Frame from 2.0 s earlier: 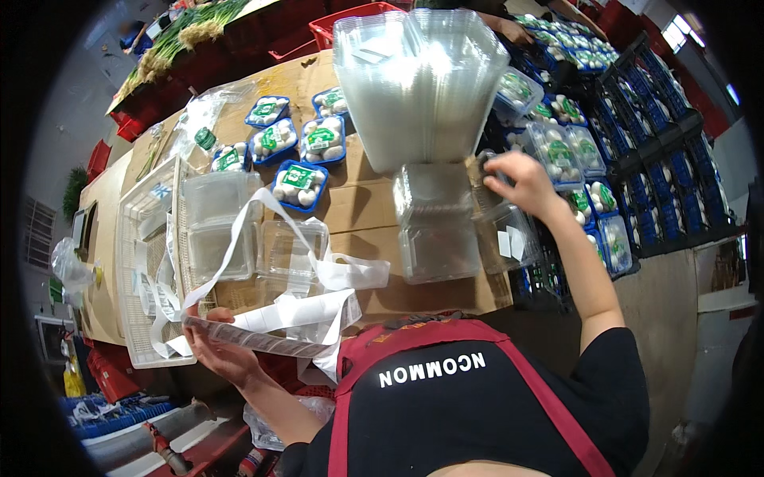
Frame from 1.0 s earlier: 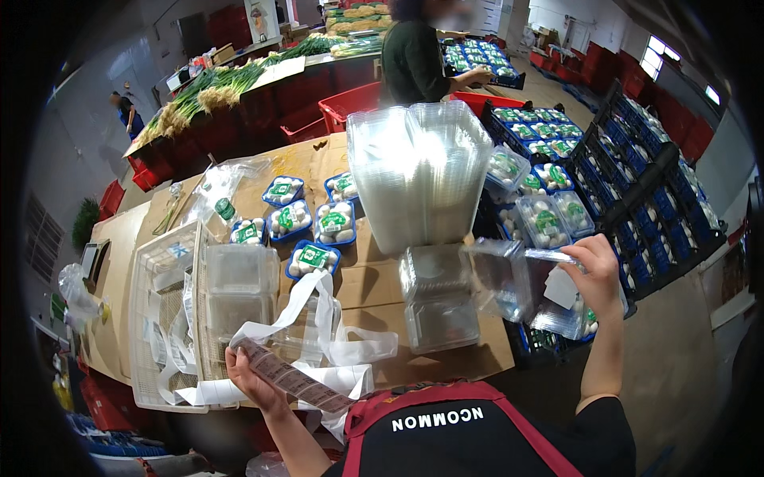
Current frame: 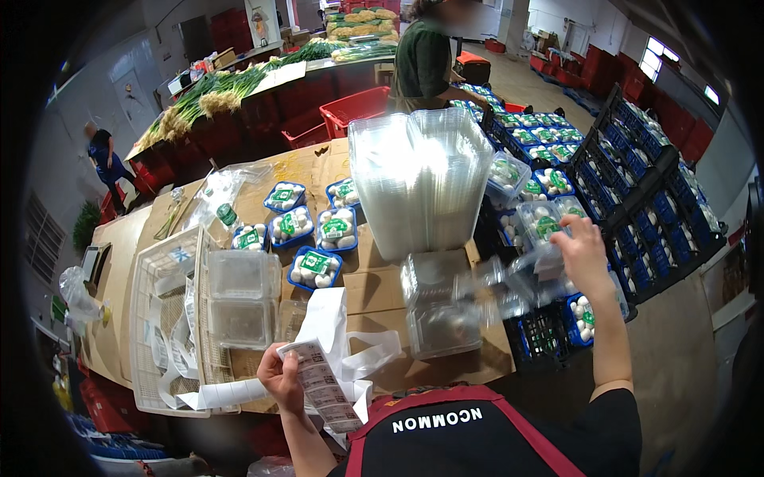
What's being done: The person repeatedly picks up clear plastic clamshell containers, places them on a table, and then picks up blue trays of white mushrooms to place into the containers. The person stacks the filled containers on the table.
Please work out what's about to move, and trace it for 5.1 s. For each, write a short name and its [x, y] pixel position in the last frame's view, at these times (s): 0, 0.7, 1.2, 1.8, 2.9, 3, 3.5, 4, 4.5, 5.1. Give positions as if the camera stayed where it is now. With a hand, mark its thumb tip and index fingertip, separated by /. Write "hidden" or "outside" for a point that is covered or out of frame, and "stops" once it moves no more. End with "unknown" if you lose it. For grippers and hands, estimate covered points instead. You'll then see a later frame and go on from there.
long white label strip: [320, 384] [320, 385] [312, 387] [320, 374] [309, 381] [297, 386] [266, 421] [446, 342] [469, 355] [455, 342]
clear clamshell container with label: [525, 277] [528, 74] [418, 100] [423, 139] [417, 133] stops
clear clamshell container with label: [304, 328] [304, 328] [304, 328] [304, 328] [304, 328] [304, 328] [304, 328] [304, 328] [304, 328] [310, 352]
short stack of clear clamshells: [441, 303] [441, 303] [441, 303] [441, 303] [440, 305] [438, 305] [430, 314] [430, 303] stops
left hand: [292, 353]/[293, 352] [287, 354]/[291, 351] [276, 357]/[279, 355] [288, 341]/[290, 346] [259, 346]/[264, 355] [243, 354]/[251, 365] [238, 395]/[238, 398] [390, 393]/[380, 369] outside [290, 370]/[277, 365]
right hand: [568, 242]/[561, 237] [554, 38]/[542, 29] [362, 139]/[350, 141] [440, 176]/[453, 164] [453, 314]/[466, 284] [450, 316]/[464, 287] [434, 343]/[431, 328] [533, 279]/[530, 266] [573, 269]/[567, 259] [520, 288]/[520, 283]

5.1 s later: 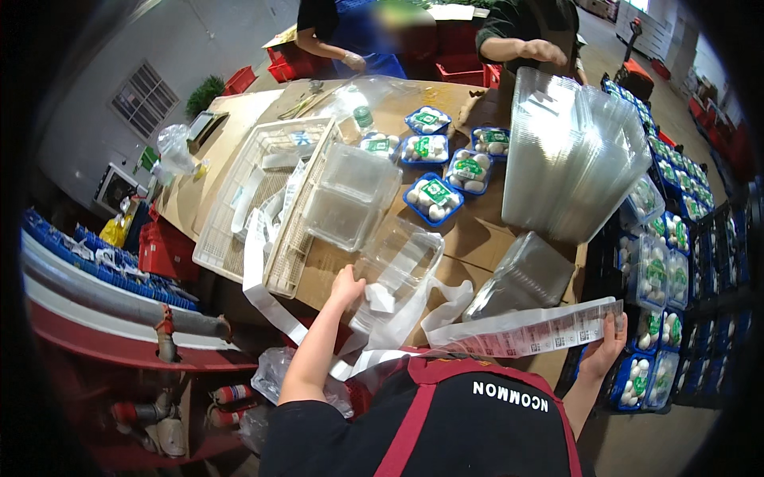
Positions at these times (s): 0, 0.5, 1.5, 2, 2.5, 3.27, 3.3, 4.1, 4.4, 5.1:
long white label strip: [528, 333] [527, 339] [514, 342] [512, 336] [513, 343] [524, 345] [522, 344] [414, 294] [458, 345] [455, 327]
clear clamshell container with label: [392, 272] [366, 199] [565, 75] [576, 88] [590, 111] hidden hidden hidden hidden hidden
small white barcode sticker: hidden hidden hidden hidden hidden [558, 331] [555, 331] [492, 320] [508, 327] [516, 318]
left hand: [362, 280]/[353, 270] [323, 223]/[322, 219] [583, 75]/[575, 53] [592, 115]/[589, 103] [612, 152]/[627, 120] [547, 329]/[547, 321] [542, 327]/[540, 319] [410, 303]/[406, 306] [479, 325]/[471, 326] [464, 319]/[458, 321]
right hand: [609, 316]/[611, 311] [597, 328]/[599, 322] [567, 335]/[568, 341] [564, 324]/[566, 326] [562, 339]/[564, 339] [556, 338]/[556, 342] [548, 336]/[549, 342] [493, 334]/[495, 322] [506, 322]/[510, 320] [500, 355]/[521, 322]

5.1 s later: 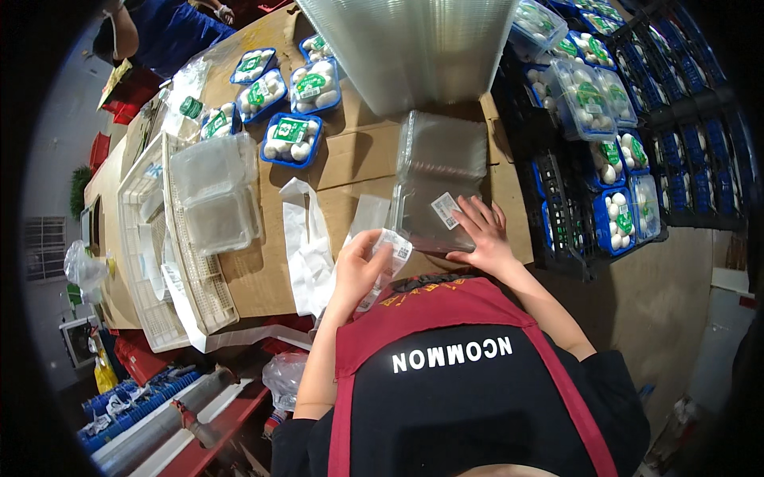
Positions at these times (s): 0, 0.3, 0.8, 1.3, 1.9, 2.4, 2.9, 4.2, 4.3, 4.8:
long white label strip: [384, 260] [388, 284] [401, 258] [401, 259] [391, 267] [398, 279] [358, 274] [435, 237] [437, 237] [426, 240]
bunch of labelled clear clamshells: [438, 181] [438, 178] [438, 173] [439, 173] [439, 171] [442, 172] [449, 163] [453, 163] stops
small white barcode sticker: hidden hidden [429, 226] [441, 207] [445, 202] hidden hidden hidden hidden hidden
small white barcode sticker: hidden hidden hidden hidden hidden hidden hidden [448, 225] [448, 224] [446, 210]
left hand: [388, 246]/[383, 251] [387, 259]/[381, 269] [416, 221]/[420, 208] [411, 226]/[406, 220] [400, 238]/[392, 244] [416, 244]/[407, 251] [431, 188]/[423, 193] [438, 229]/[435, 228] [443, 230]/[441, 226] [436, 216]/[429, 213]
right hand: [453, 254]/[453, 212] [455, 244]/[460, 214] [458, 216]/[463, 198] [443, 210]/[450, 202] [445, 242]/[446, 208] [461, 224]/[480, 217] [479, 219]/[480, 214] [470, 213]/[476, 216] [473, 210]/[478, 212] [454, 212]/[455, 204]

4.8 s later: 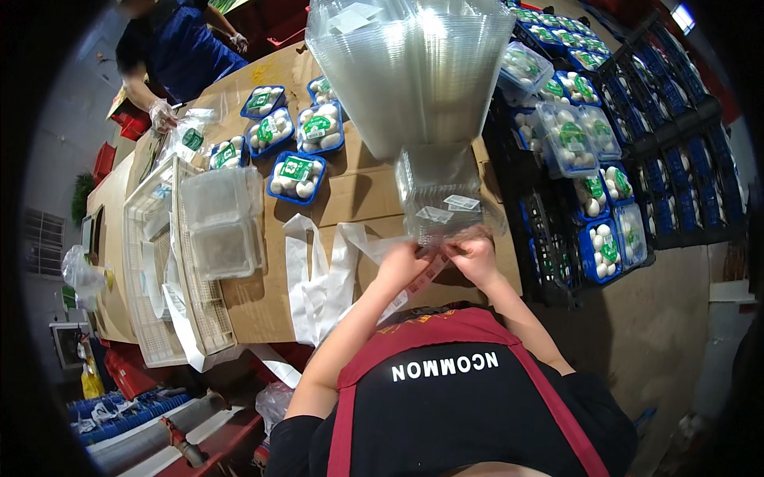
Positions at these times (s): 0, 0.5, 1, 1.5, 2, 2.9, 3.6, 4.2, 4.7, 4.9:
long white label strip: [420, 277] [401, 302] [397, 295] [367, 290] [366, 294] [363, 308] [351, 275] [385, 305] [347, 309] [387, 312]
bunch of labelled clear clamshells: [449, 199] [453, 206] [453, 206] [450, 206] [454, 206] [453, 212] [459, 202] [444, 205] [423, 220] [494, 161]
small white barcode sticker: [439, 248] [453, 235] hidden hidden hidden hidden hidden hidden hidden hidden
left hand: [430, 254]/[423, 251] [418, 273]/[410, 262] [432, 264]/[412, 252] [427, 213]/[400, 217] [428, 254]/[408, 202] [426, 256]/[425, 209] [432, 249]/[402, 230] [404, 276]/[392, 270] [406, 283]/[400, 251] [411, 286]/[405, 253]
right hand: [446, 250]/[448, 243] [447, 249]/[456, 224] [455, 259]/[452, 249] [453, 262]/[451, 257] [461, 250]/[457, 233] [474, 256]/[485, 231] [497, 230]/[521, 216] [474, 210]/[473, 195] [455, 219]/[467, 210] [536, 175]/[541, 160]

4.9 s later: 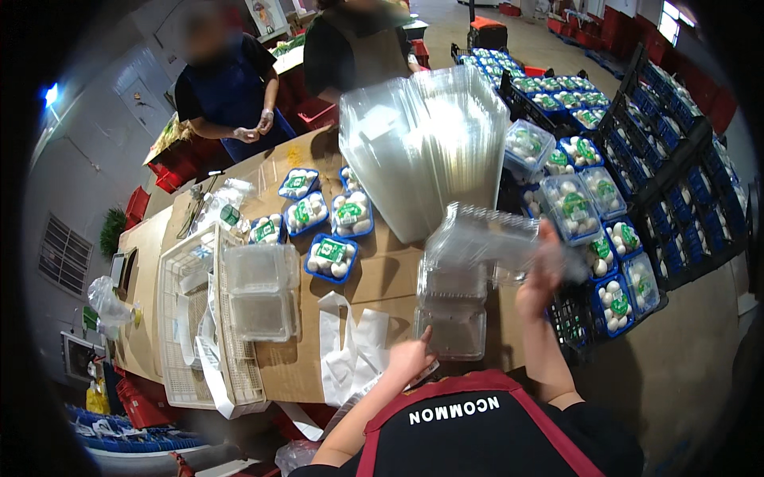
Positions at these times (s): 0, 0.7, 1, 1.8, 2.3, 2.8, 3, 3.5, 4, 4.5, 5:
long white label strip: [412, 379] [367, 392] [380, 386] [374, 353] [370, 355] [377, 361] [372, 358] [361, 349] [397, 363] [413, 360] [424, 360]
bunch of labelled clear clamshells: [501, 242] [455, 79] [429, 91] [447, 87] [416, 85] [447, 88] [432, 106] [414, 123] [410, 114] hidden hidden
left hand: [435, 356]/[430, 326] [442, 349]/[440, 321] [447, 349]/[447, 320] [436, 348]/[434, 343] [440, 351]/[439, 322] [443, 346]/[440, 317] [444, 349]/[439, 319] [433, 350]/[426, 324] [401, 345]/[392, 341] [417, 346]/[407, 344] [429, 346]/[424, 347]
right hand: [538, 250]/[542, 236] [418, 19]/[439, 1] [377, 53]/[393, 52] [393, 50]/[401, 27] [435, 106]/[417, 67] [443, 109]/[431, 97] [434, 145]/[424, 126] [408, 159]/[418, 129] [422, 341]/[420, 330] [424, 347]/[422, 343] [447, 327]/[446, 323]

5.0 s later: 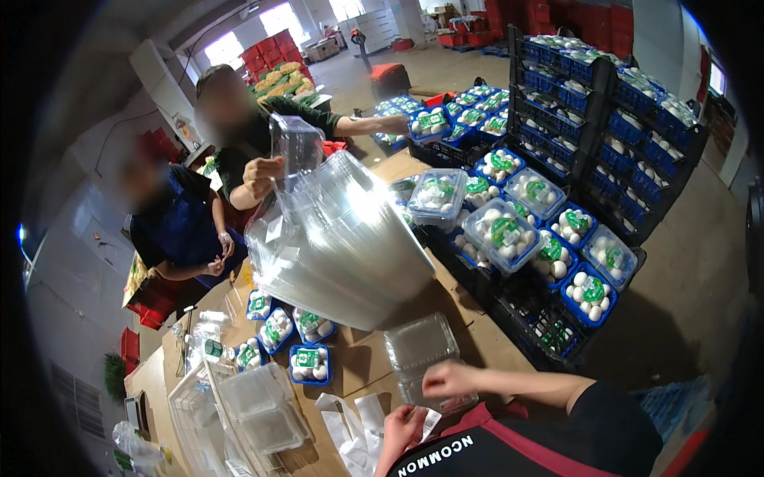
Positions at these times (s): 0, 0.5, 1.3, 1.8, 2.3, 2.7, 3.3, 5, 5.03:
long white label strip: [424, 423] [392, 422] [389, 421] [386, 417] [382, 419] [390, 421] [389, 417] [396, 454] [397, 453]
blue tray of white mushrooms: [430, 125] [430, 125] [428, 140] [428, 147] [406, 136] [394, 169] hidden hidden hidden
left hand: [422, 410]/[419, 412] [446, 393]/[439, 394] [447, 397]/[437, 401] [444, 388]/[437, 392] [444, 394]/[436, 396] [449, 395]/[440, 397] [443, 390]/[436, 389] [388, 428]/[388, 440] [389, 428]/[388, 440]
right hand: [427, 391]/[426, 388] [457, 180]/[459, 174] [449, 139]/[447, 125] [457, 137]/[454, 116] [406, 135]/[414, 140] [393, 163]/[410, 170] [419, 88]/[415, 92] [460, 402]/[450, 377] [466, 405]/[453, 383]

